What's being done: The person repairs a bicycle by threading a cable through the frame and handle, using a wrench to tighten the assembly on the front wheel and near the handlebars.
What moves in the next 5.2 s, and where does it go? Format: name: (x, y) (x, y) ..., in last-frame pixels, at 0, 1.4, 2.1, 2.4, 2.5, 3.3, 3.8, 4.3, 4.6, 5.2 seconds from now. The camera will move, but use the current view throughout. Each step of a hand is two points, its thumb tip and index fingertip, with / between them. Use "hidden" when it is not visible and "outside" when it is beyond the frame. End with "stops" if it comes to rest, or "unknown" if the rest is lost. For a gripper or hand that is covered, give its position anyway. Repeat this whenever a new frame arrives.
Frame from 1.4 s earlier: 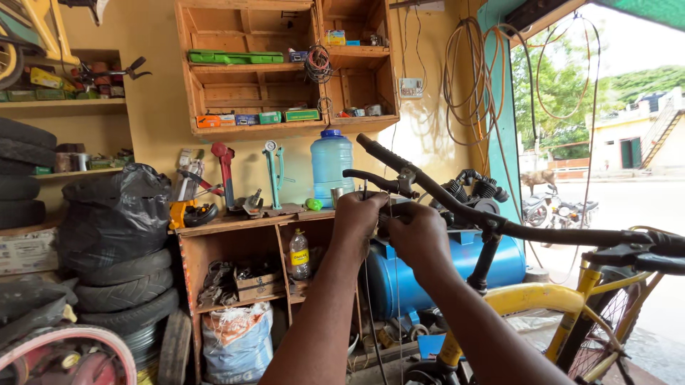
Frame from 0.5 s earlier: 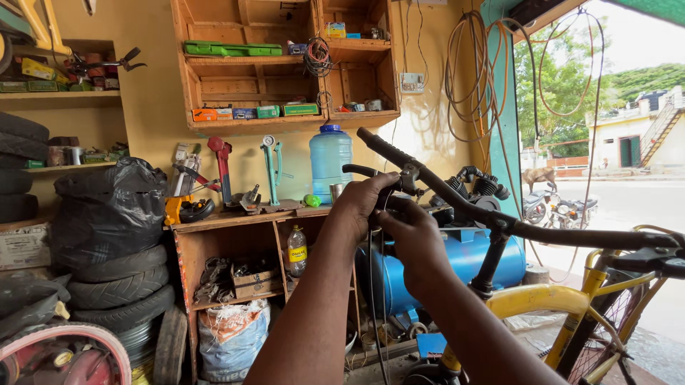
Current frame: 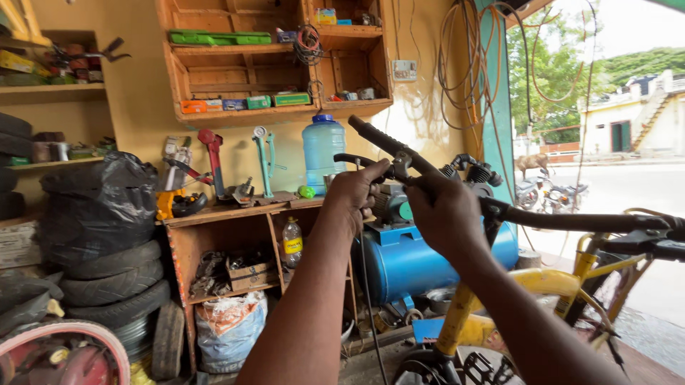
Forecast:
thin silver brake wire: hidden (434, 232) (441, 242) (456, 250) (465, 263) (515, 291) (513, 285) (521, 297) (454, 243) (429, 240)
black cable housing: (369, 310) (364, 330) (368, 330) (368, 329) (366, 328) (367, 331) (367, 336) (367, 341) (372, 333) (327, 329)
yellow bicycle: (495, 283) (488, 290) (487, 289) (489, 289) (488, 289) (488, 287) (486, 288) (488, 287) (498, 285) (481, 291)
left hand: (387, 163)/(381, 180) (408, 187)/(410, 165) (411, 187)/(413, 163) (413, 189)/(414, 167) (414, 186)/(413, 167) (414, 184)/(408, 169) (400, 182)/(395, 168) (409, 184)/(405, 166) (408, 188)/(406, 172) (319, 158)/(326, 171)
right hand: (412, 191)/(411, 189) (423, 187)/(425, 180) (423, 185)/(424, 183) (423, 183)/(425, 185) (420, 186)/(423, 192) (428, 183)/(431, 180) (425, 188)/(424, 182) (423, 183)/(430, 185) (495, 320)/(499, 315) (493, 281)/(487, 264)

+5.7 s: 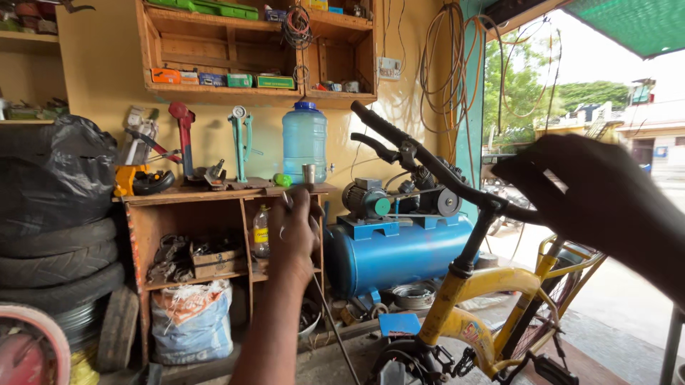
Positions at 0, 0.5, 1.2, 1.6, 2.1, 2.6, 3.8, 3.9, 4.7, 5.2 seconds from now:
thin silver brake wire: (369, 161) (290, 146) (293, 138) (288, 142) (285, 149) (283, 148) (318, 123) (312, 120) stops
black cable housing: (332, 321) (367, 303) (367, 310) (365, 309) (363, 311) (363, 310) (410, 278) (408, 279) (402, 280) (405, 285)
yellow bicycle: (484, 281) (474, 278) (462, 276) (461, 273) (463, 276) (463, 275) (471, 277) (467, 278) (476, 276) (478, 277)
left hand: (307, 189)/(311, 191) (375, 188)/(384, 198) (373, 190)/(386, 198) (373, 191)/(386, 204) (367, 194)/(380, 205) (368, 192)/(382, 208) (362, 159)/(366, 162) stops
right hand: (508, 178)/(502, 172) (354, 131)/(344, 137) (364, 143)/(355, 145) (364, 146)/(353, 148) (363, 150)/(351, 152) (360, 150)/(350, 151) (364, 161)/(365, 154) (367, 157)/(366, 153) (432, 170)/(427, 164) (431, 171)/(427, 165)

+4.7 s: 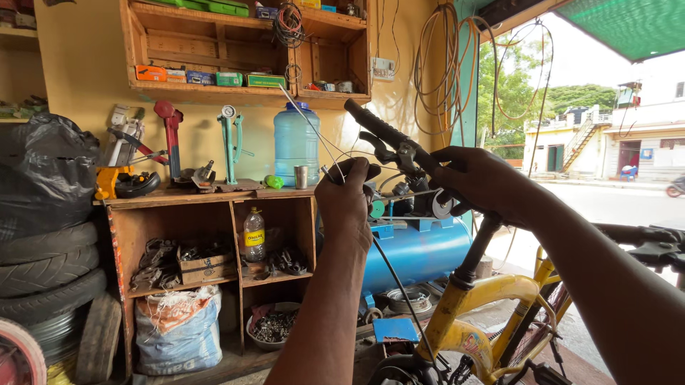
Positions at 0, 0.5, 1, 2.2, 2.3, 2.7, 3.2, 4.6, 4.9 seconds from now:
thin silver brake wire: (305, 120) (307, 119) (292, 126) (306, 114) (303, 114) (301, 113) (311, 114) (335, 165) (348, 160)
black cable housing: (402, 291) (405, 297) (400, 294) (392, 297) (394, 297) (396, 296) (401, 297) (363, 314) (403, 313)
left hand: (365, 161)/(366, 161) (364, 161)/(365, 163) (364, 164)/(368, 168) (364, 159)/(368, 163) (363, 158)/(367, 161) (359, 158)/(360, 158) (365, 157)/(366, 160) (334, 202)/(294, 188) (380, 183)/(376, 188)

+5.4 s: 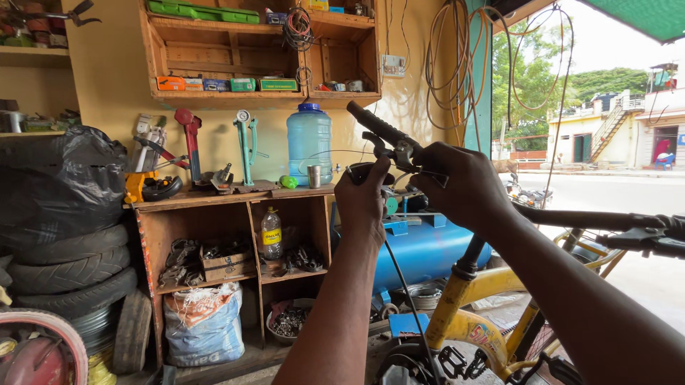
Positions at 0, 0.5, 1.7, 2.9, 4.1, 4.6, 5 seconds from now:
thin silver brake wire: (334, 151) (319, 143) (423, 168) (446, 171) (457, 185) (443, 182) (486, 141)
black cable housing: (407, 294) (416, 298) (415, 293) (419, 313) (420, 280) (405, 331) outside
yellow bicycle: (488, 280) (486, 282) (494, 277) (506, 281) (502, 286) (525, 328) (525, 328)
left hand: (386, 159)/(385, 169) (393, 162)/(394, 171) (387, 159)/(394, 164) (378, 168)/(385, 178) (350, 122)/(378, 132) (386, 197)/(400, 203) (405, 259)/(419, 252)
right hand: (415, 180)/(420, 163) (414, 181)/(420, 167) (640, 158)/(638, 141) (487, 182)/(471, 171) (477, 162)/(473, 162) (532, 183)/(523, 184) (565, 227)/(544, 223)

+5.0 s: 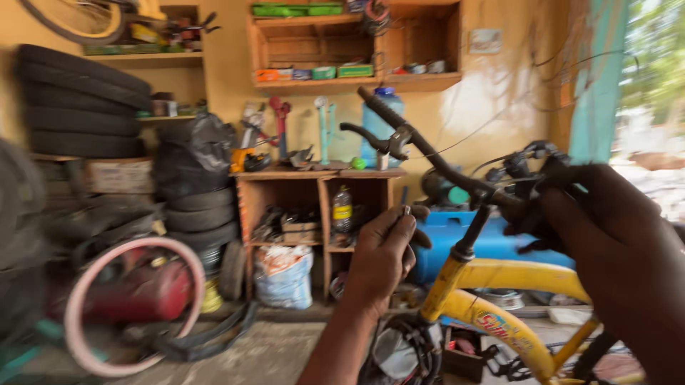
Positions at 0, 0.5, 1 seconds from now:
thin silver brake wire: (487, 120) (466, 130) (421, 128)
black cable housing: (377, 326) (369, 232) (320, 200)
left hand: (410, 217)/(427, 214) (372, 239)/(379, 254) (331, 211)/(338, 207)
right hand: (553, 198)/(541, 196) (446, 140)/(438, 140) (366, 160)/(358, 153)

